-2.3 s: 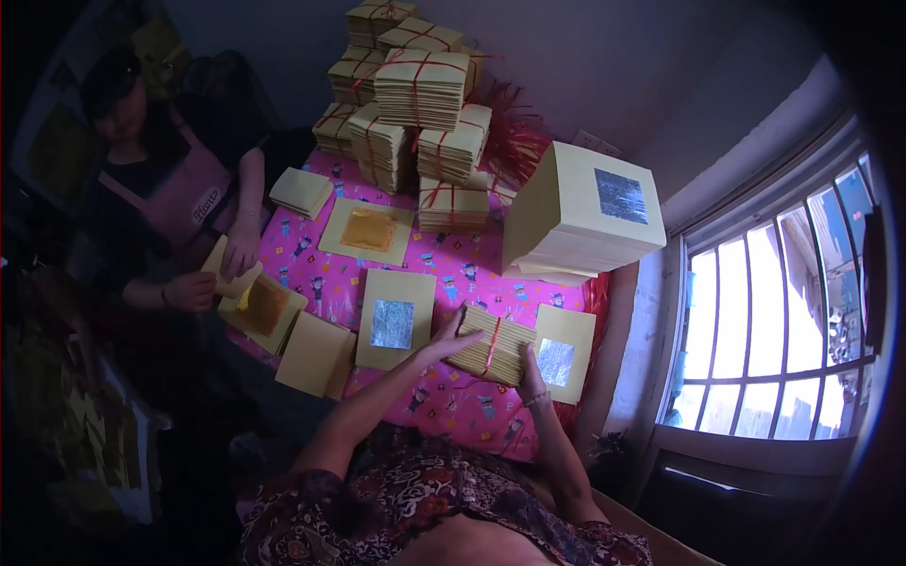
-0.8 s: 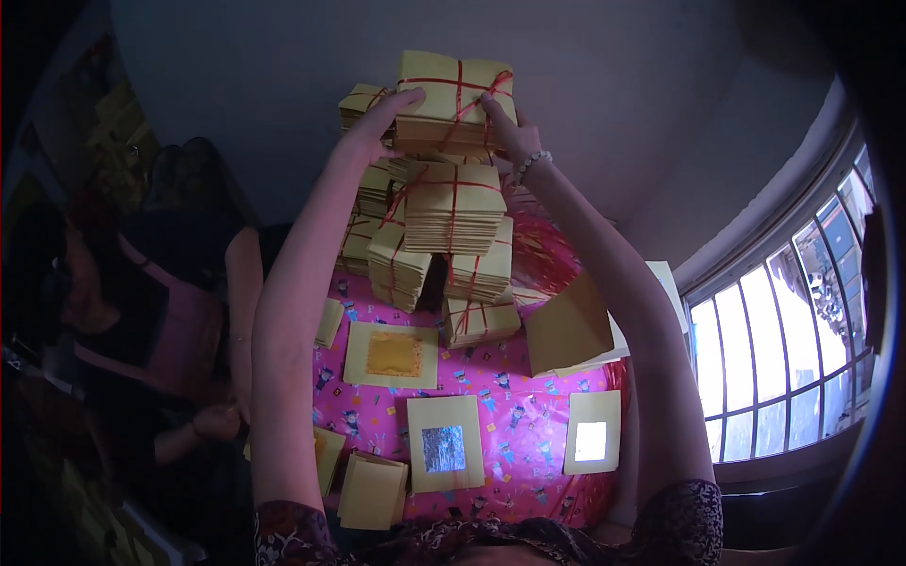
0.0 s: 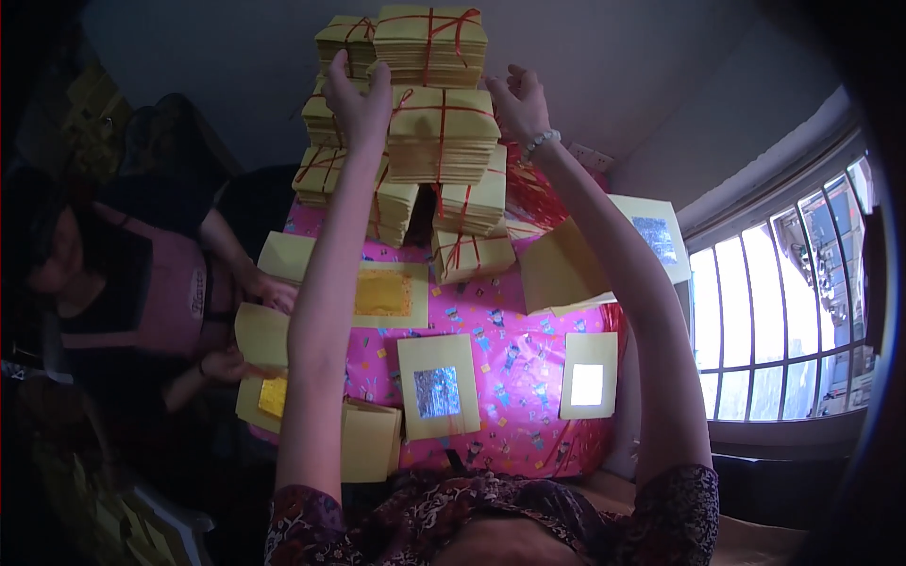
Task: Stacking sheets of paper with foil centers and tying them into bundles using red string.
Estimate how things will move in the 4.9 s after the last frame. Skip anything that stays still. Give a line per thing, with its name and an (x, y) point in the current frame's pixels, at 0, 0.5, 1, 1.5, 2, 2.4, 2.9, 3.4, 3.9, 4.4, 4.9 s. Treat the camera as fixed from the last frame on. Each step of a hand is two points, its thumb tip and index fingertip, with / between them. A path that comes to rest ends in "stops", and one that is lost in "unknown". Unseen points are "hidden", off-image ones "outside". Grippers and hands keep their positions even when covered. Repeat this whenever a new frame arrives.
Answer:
batch of yellow silver-foil sheets: (437, 386) (437, 386) (437, 386) (437, 386) (446, 365) (445, 366) (445, 367) (443, 362) (451, 364) (450, 359) (453, 353)
left hand: (382, 66)/(340, 54) (458, 425)/(447, 409) (472, 468)/(465, 455) (439, 443)/(434, 434) (454, 411)/(454, 399) (454, 409)/(453, 399) (453, 408)/(452, 398) (452, 405)/(450, 395) (442, 399)/(445, 392) (439, 383)/(434, 368) (438, 367)/(425, 373)
right hand: (484, 78)/(505, 71) (507, 428)/(504, 411) (497, 443)/(496, 423) (485, 419)/(483, 399) (476, 403)/(477, 396) (475, 399)/(477, 394) (475, 398)/(477, 393) (472, 395)/(476, 389) (487, 401)/(484, 384) (489, 373)/(494, 368) (491, 358)/(498, 361)

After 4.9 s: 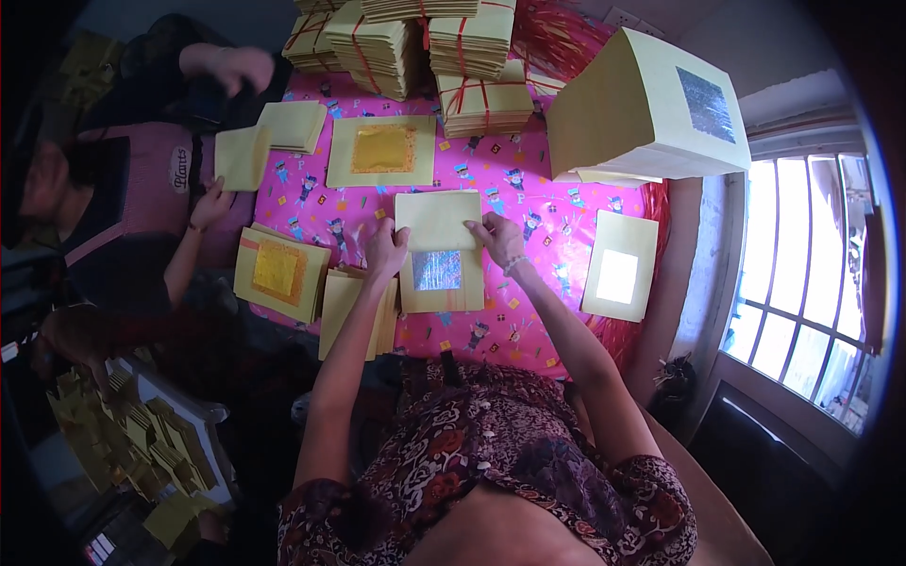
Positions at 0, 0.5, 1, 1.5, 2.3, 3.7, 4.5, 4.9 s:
batch of yellow silver-foil sheets: (437, 221) (435, 220) (434, 221) (435, 214) (436, 217) (529, 244) (540, 244) (540, 244)
left hand: (408, 230)/(394, 236) (407, 227)/(395, 224) (416, 239)/(410, 230) (435, 240)/(420, 225) (429, 240)/(413, 220) (443, 278)/(438, 258) (431, 295)/(434, 274) (431, 292)/(431, 272)
right hand: (470, 224)/(483, 232) (467, 218)/(484, 226) (462, 218)/(479, 225) (446, 239)/(456, 230) (449, 248)/(460, 242) (555, 256)/(561, 254) (471, 298)/(473, 279) (470, 283)/(477, 279)

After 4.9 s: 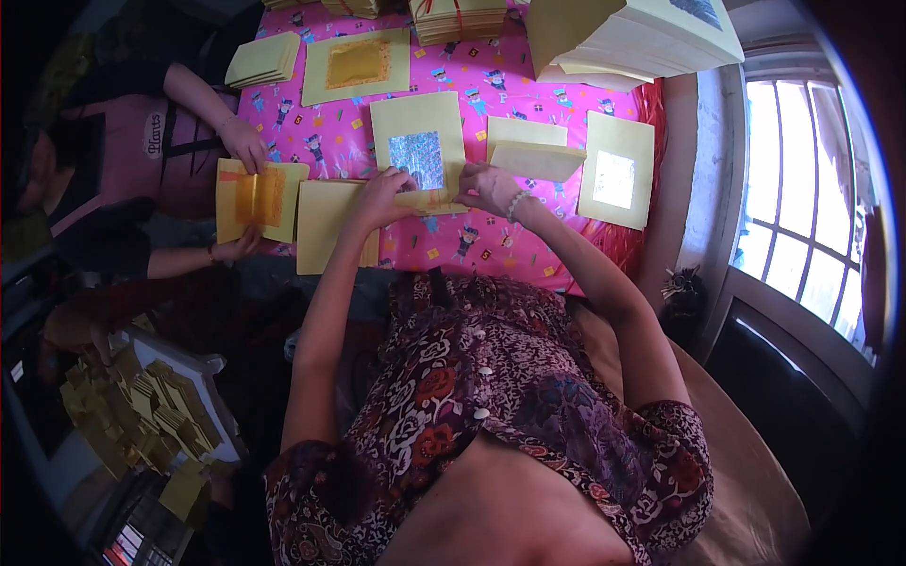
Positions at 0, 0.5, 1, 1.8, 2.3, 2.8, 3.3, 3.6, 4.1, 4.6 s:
batch of yellow silver-foil sheets: (418, 153) (412, 150) (409, 137) (407, 131) (408, 119) (409, 120) (413, 125) (408, 118) stops
left hand: (412, 213)/(410, 190) (399, 196)/(400, 184) (377, 164)/(378, 145) (376, 141)/(361, 141) (377, 127)/(354, 122) (384, 127)/(368, 125) (417, 146)/(386, 135) (415, 139)/(386, 130) (406, 139)/(375, 122) (412, 143)/(374, 113)
right hand: (459, 201)/(468, 195) (459, 196)/(465, 182) (456, 151)/(467, 141) (452, 132)/(464, 137) (449, 117)/(462, 125) (448, 117)/(463, 124) (451, 123)/(469, 115) (428, 144)/(435, 135) stops

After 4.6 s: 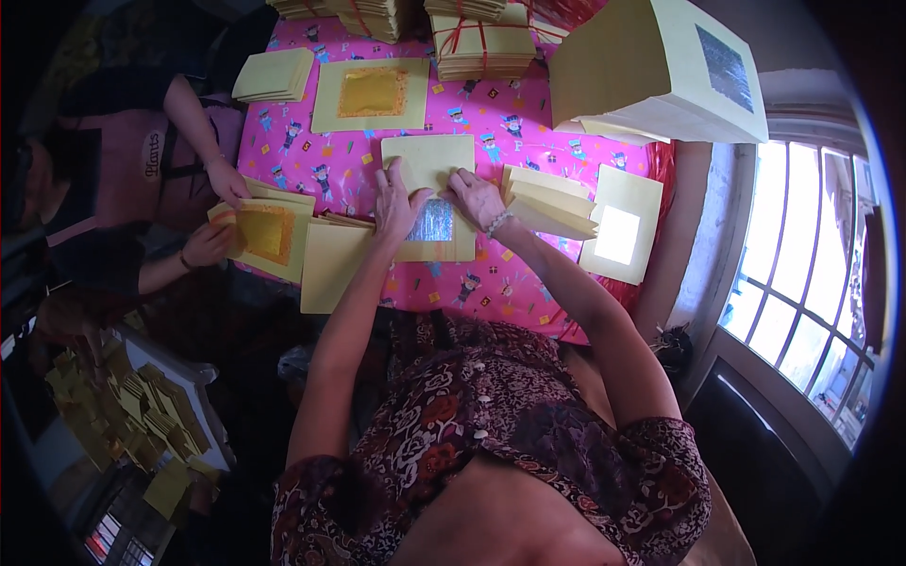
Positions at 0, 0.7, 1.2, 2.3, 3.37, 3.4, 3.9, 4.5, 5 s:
batch of yellow silver-foil sheets: (428, 166) (456, 181) (483, 189) (587, 219) (584, 213) (582, 212) (578, 217) (570, 220) (553, 234)
left hand: (429, 189)/(397, 157) (416, 197)/(410, 203) (424, 188)/(418, 190) (526, 215)/(523, 209) (532, 214)/(513, 216) (532, 215)/(513, 216) (534, 232)/(531, 221) (528, 228)/(526, 221) (496, 245)/(496, 237)
right hand: (444, 193)/(453, 184) (448, 206)/(455, 186) (462, 213)/(468, 194) (601, 182)/(569, 190) (579, 195)/(584, 181) (579, 196)/(583, 182) (577, 197)/(587, 182) (555, 225)/(567, 219) (552, 229)/(558, 226)

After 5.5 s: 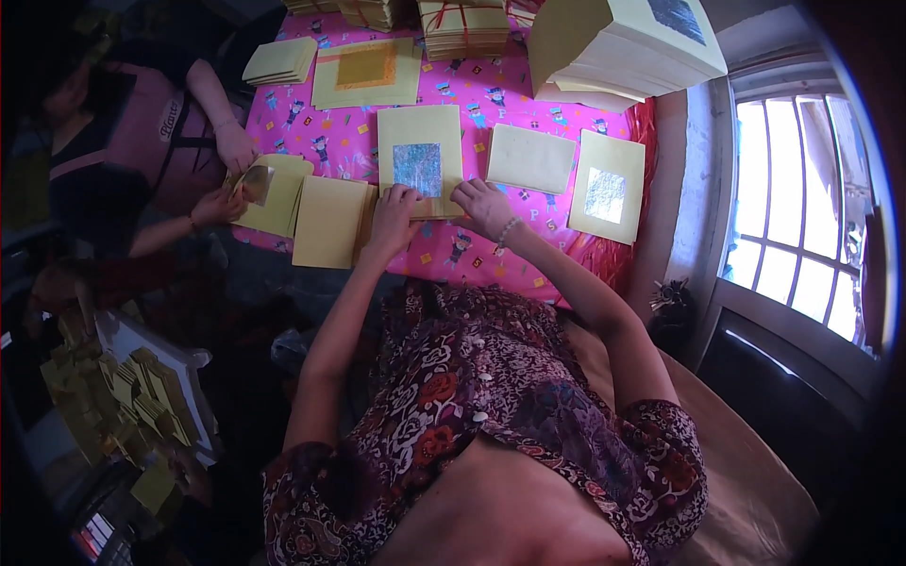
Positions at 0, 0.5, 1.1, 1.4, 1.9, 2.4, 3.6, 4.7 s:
batch of yellow silver-foil sheets: (419, 161) (417, 162) (418, 160) (419, 160) (420, 156) (422, 142) stops
left hand: (420, 222)/(419, 199) (416, 217)/(416, 196) (418, 214)/(417, 192) (411, 209)/(413, 192) (389, 184)/(389, 171) (393, 151)/(387, 138) (399, 141)/(380, 136) (425, 153)/(397, 143)
right hand: (457, 222)/(458, 200) (456, 207)/(460, 201) (455, 202)/(460, 197) (453, 199)/(460, 195) (461, 188)/(463, 167) (467, 151)/(479, 146) (461, 134)/(474, 137) (440, 171)/(448, 161)

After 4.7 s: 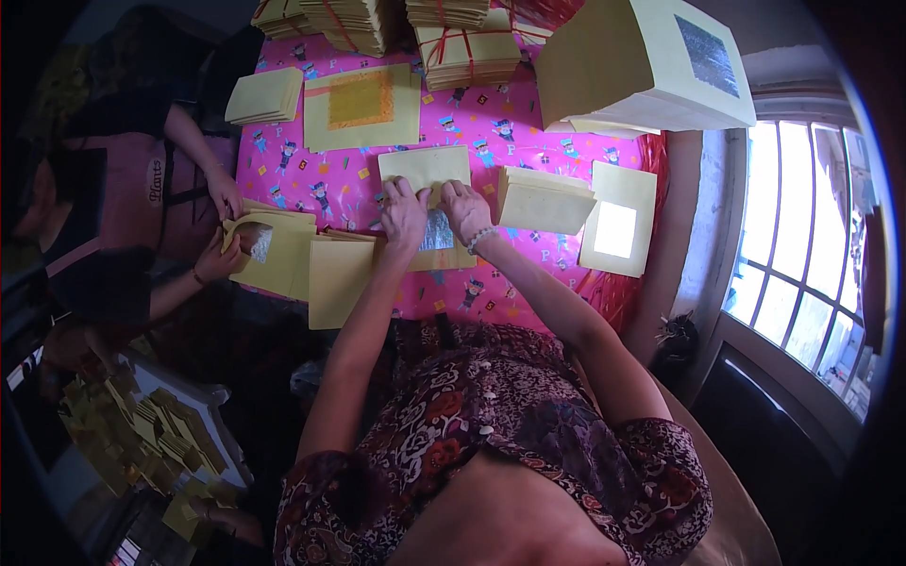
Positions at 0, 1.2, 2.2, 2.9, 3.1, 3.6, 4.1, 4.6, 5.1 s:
batch of yellow silver-foil sheets: (425, 174) (421, 177) (454, 191) (532, 191) stops
left hand: (426, 190)/(400, 183) (412, 199)/(401, 198) (415, 211)/(408, 190) (504, 203)/(495, 195) (503, 202)/(495, 194) (500, 200)/(488, 185) (494, 203)/(481, 184) (484, 207)/(469, 180) (420, 256)/(418, 235)
right hand: (441, 206)/(448, 196) (432, 207)/(442, 190) (500, 216)/(513, 196) (559, 208)/(568, 201) (559, 208)/(568, 202) (557, 208)/(571, 194) (553, 209)/(563, 194) (564, 199)/(581, 184) (455, 255)/(452, 237)

